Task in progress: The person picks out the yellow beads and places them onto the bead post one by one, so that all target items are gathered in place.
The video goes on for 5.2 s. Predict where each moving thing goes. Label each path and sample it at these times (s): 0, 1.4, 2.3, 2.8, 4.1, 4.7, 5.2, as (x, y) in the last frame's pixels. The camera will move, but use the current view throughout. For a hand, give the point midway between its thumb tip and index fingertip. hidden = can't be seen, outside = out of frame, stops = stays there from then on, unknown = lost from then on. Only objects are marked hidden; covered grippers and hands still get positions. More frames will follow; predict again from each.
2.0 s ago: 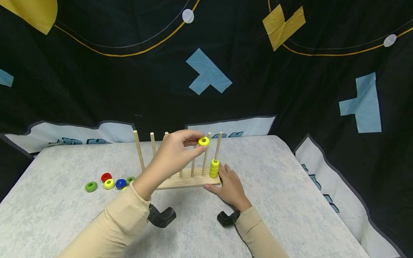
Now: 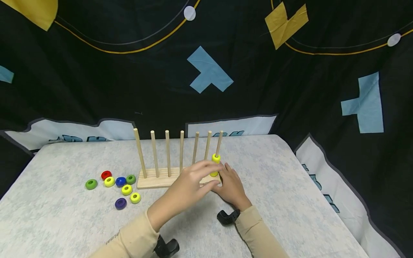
yellow bead: (136, 198) (137, 200) (141, 201) (149, 195) (211, 141) (220, 128) (221, 128)
left hand: (215, 173) (138, 197) (143, 200) (151, 194) (210, 141) (219, 128) (219, 128)

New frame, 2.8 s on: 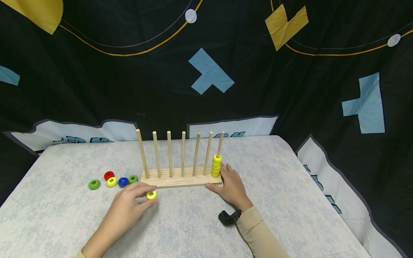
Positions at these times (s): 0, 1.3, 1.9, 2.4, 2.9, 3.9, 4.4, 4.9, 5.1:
yellow bead: (151, 195) (213, 141) (222, 129) (223, 128) (218, 153) stops
left hand: (153, 194) (211, 141) (220, 128) (220, 128) (220, 128) (175, 183) (133, 185) (130, 186) (130, 187)

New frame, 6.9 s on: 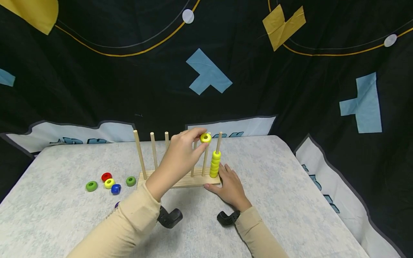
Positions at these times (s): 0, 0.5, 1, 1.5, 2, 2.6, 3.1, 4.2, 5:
yellow bead: (206, 138) (219, 128) (220, 129) (217, 150) stops
yellow bead: (110, 183) (110, 183) (110, 183) (110, 183) (110, 183) (110, 183) (110, 183) (112, 183) (115, 170)
left hand: (203, 138) (217, 128) (218, 129) (219, 131) (217, 168) (149, 181) (104, 180) (111, 182) (116, 169)

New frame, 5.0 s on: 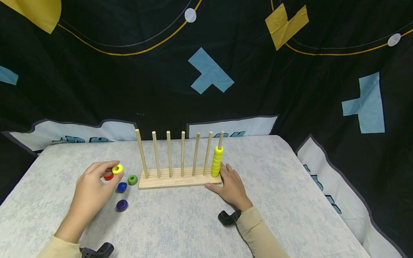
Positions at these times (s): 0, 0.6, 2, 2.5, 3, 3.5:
yellow bead: (117, 169) (170, 149) (222, 133) (219, 145) stops
left hand: (118, 168) (168, 150) (220, 129) (218, 133) (203, 153) (179, 166)

